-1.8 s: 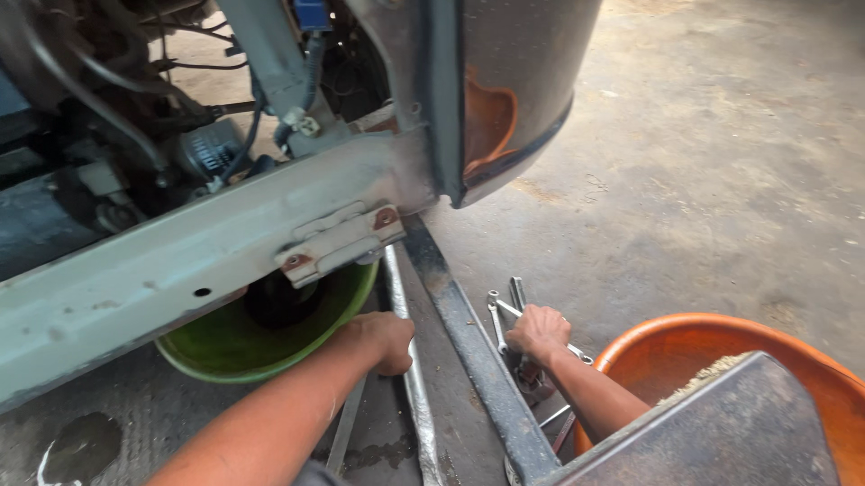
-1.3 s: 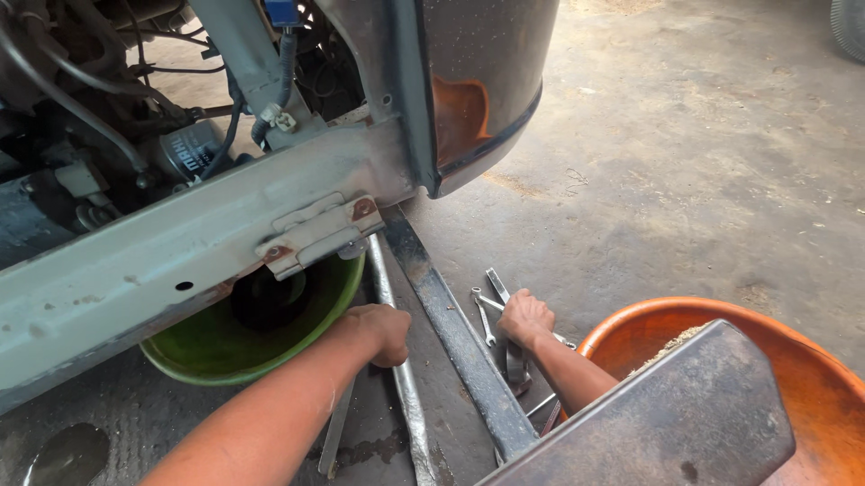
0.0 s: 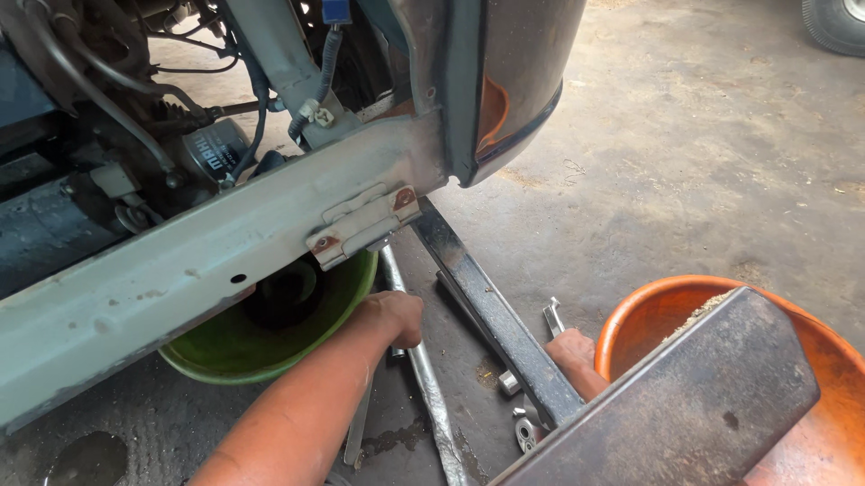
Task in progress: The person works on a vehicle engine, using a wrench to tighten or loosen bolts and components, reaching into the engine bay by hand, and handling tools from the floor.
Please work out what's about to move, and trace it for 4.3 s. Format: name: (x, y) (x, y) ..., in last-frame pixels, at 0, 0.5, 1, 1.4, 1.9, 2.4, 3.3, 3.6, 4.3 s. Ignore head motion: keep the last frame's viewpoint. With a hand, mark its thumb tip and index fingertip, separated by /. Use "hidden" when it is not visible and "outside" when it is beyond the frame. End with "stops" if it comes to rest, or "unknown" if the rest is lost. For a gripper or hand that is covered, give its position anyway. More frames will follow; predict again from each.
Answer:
band-type oil filter wrench: (564, 344) (546, 304) (533, 270) (546, 280) (667, 243) hidden outside outside (29, 138)
long silver ring spanner: (569, 344) (546, 277) (529, 237) (546, 250) (646, 217) (493, 154) outside (112, 55) (160, 86)
medium silver ring spanner: hidden hidden (503, 300) (498, 313) (375, 375) (109, 316) (38, 281) outside outside
small silver ring spanner: hidden hidden hidden hidden (365, 381) (54, 343) outside outside outside
left hand: (403, 331)/(408, 318) (415, 329)/(416, 321) (524, 282)/(528, 277) (510, 287)/(513, 293) (430, 374)/(399, 385) (78, 201)/(83, 275) (18, 191)/(39, 203) outside outside
right hand: (536, 351)/(559, 354) (540, 292)/(545, 291) (500, 265)/(512, 267) (510, 266)/(512, 283) (601, 221)/(622, 248) (397, 261)/(408, 148) outside outside/(124, 71) (104, 56)/(129, 29)

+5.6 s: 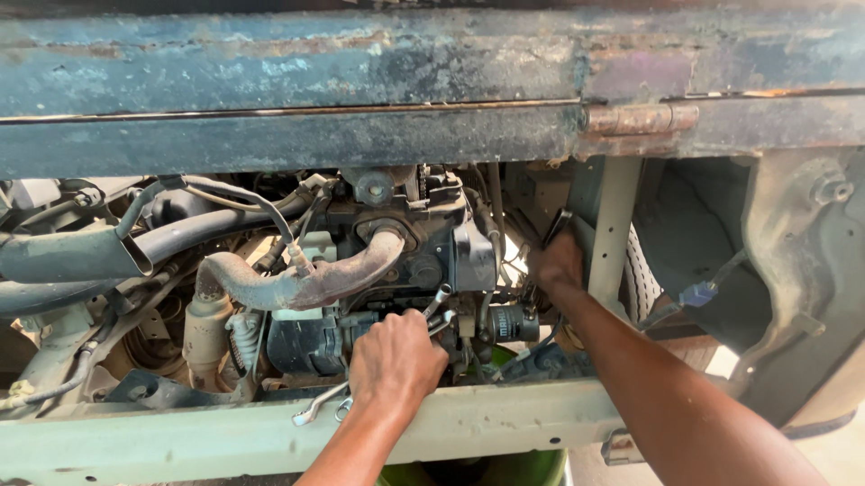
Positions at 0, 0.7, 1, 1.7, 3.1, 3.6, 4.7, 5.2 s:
long silver ring spanner: (550, 250) (535, 263) (551, 256) (532, 244) hidden hidden hidden hidden
medium silver ring spanner: (374, 367) (374, 368) (372, 368) (376, 364) (448, 383) (500, 358) (506, 335) (565, 275)
small silver ring spanner: (393, 351) (394, 352) (391, 353) (392, 350) (443, 359) (453, 361) (461, 379) (470, 345)
left hand: (421, 346)/(414, 349) (419, 350)/(414, 352) (420, 352)/(412, 352) (421, 351)/(415, 349) (489, 335)/(490, 359) (490, 319)/(511, 337) (513, 339)/(519, 357) (471, 347)/(472, 349)
right hand: (532, 247)/(549, 242) (515, 271)/(518, 279) (525, 265)/(538, 273) (513, 211)/(511, 241) (494, 322)/(489, 329) (535, 276)/(521, 285) (512, 285)/(511, 323) (621, 216)/(593, 232)

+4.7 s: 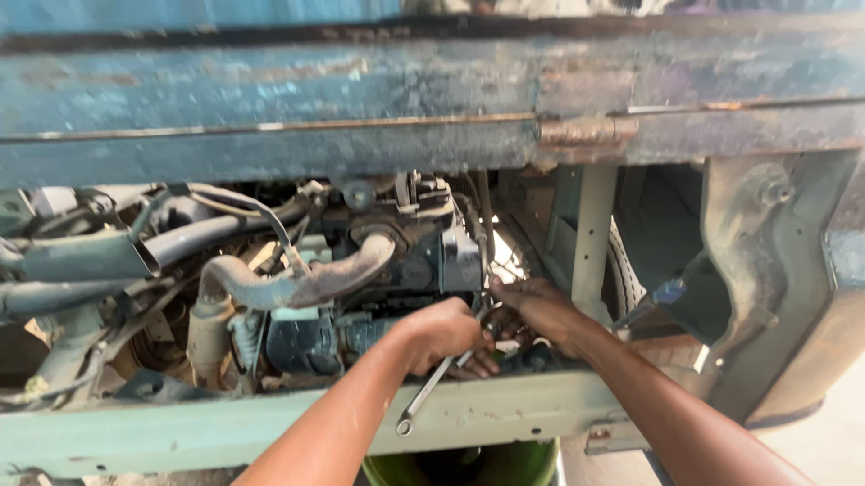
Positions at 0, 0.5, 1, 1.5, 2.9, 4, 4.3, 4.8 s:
medium silver ring spanner: (484, 331) (540, 275) (550, 320) (554, 293) (547, 272) (537, 262) hidden hidden
small silver ring spanner: (441, 371) (449, 339) (488, 304) hidden hidden hidden hidden hidden
left hand: (490, 334)/(495, 351) (449, 341)/(451, 343) (501, 329)/(482, 323) (503, 339)/(517, 330) (503, 342)/(522, 336) (495, 340)/(504, 336) (511, 340)/(509, 340) (499, 339)/(505, 342)
right hand: (490, 284)/(490, 320) (590, 220)/(566, 235) (520, 287)/(518, 300) (533, 297)/(535, 309) (530, 281)/(524, 281) (532, 288)/(530, 283) (527, 278)/(525, 275) (548, 266)/(537, 268)

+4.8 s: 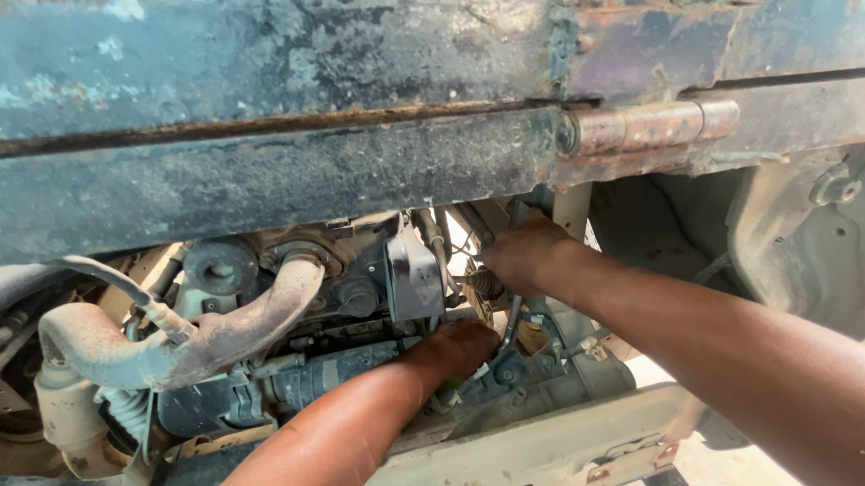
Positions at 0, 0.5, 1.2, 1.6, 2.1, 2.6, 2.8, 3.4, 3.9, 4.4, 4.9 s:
left hand: (473, 357)/(480, 359) (484, 351)/(484, 352) (484, 358)/(484, 357) (465, 359)/(476, 360) (462, 359)/(473, 358) (469, 358)/(479, 355) (472, 352)/(480, 351) (462, 360)/(471, 360) (461, 357)/(477, 353) (478, 349)/(484, 347) (477, 356)/(499, 336)
right hand: (533, 277)/(518, 278) (495, 303)/(486, 293) (496, 296)/(494, 284) (497, 308)/(490, 289) (489, 314)/(484, 289) (491, 316)/(489, 288) (495, 321)/(494, 289) (496, 327)/(490, 288) (500, 325)/(486, 293) (494, 319)/(485, 307) (493, 298)/(496, 299)

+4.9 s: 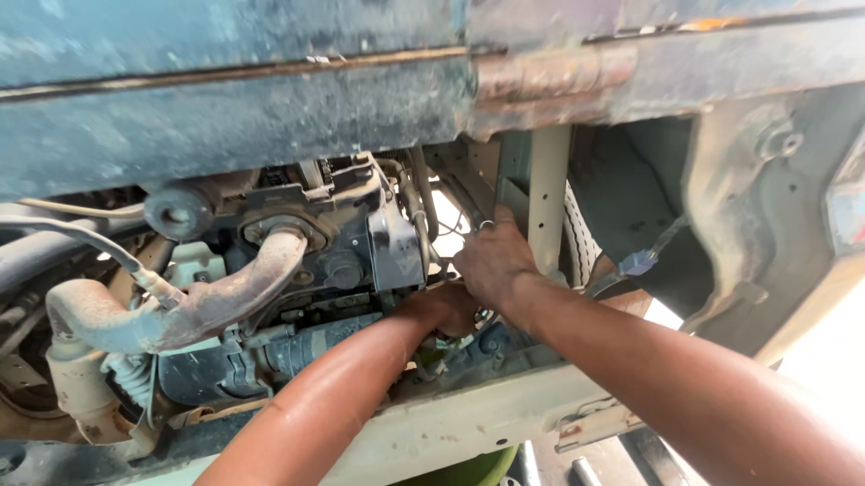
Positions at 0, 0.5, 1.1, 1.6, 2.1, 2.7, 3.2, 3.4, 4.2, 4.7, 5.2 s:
medium silver ring spanner: (489, 257) (539, 283) (565, 337) (513, 336) (447, 286) outside outside outside outside stops
small silver ring spanner: hidden hidden (448, 344) (448, 345) (440, 337) hidden hidden hidden outside stops
left hand: (467, 328)/(490, 308) (456, 338)/(438, 346) (448, 371)/(471, 377) (457, 361)/(476, 364) (458, 365)/(458, 372) outside outside outside outside outside outside
right hand: (477, 269)/(481, 271) (568, 295)/(561, 288) (600, 357)/(597, 325) (548, 347)/(530, 327) (459, 328)/(455, 332) outside outside outside outside outside outside

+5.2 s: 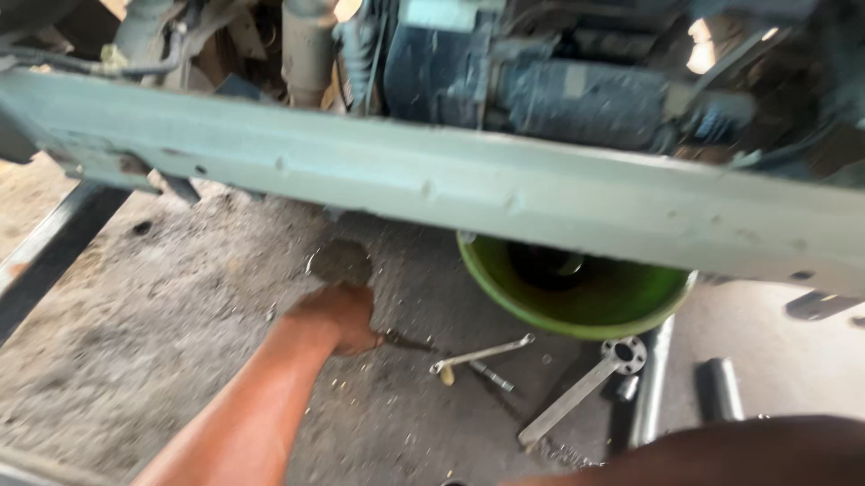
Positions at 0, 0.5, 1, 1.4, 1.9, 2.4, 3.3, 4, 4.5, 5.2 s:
long silver ring spanner: hidden (439, 318) (662, 297) outside outside (734, 64) (759, 23) (782, 61) (758, 95) (751, 116)
left hand: (377, 343)/(358, 309) (353, 305)/(362, 305) (501, 217)/(490, 279) outside/(709, 57) (835, 105)/(706, 97) (678, 120)/(633, 94) (640, 123)/(613, 58) (627, 119)/(608, 71) (627, 117)/(613, 79) (635, 126)/(624, 89)
right hand: (498, 458)/(476, 448) (453, 318)/(458, 330) (832, 236)/(707, 310) outside (844, 33)/(826, 10) (701, 87)/(702, 90) (698, 61)/(703, 58) (763, 60)/(781, 55) (742, 83)/(748, 93) (759, 96)/(748, 99)

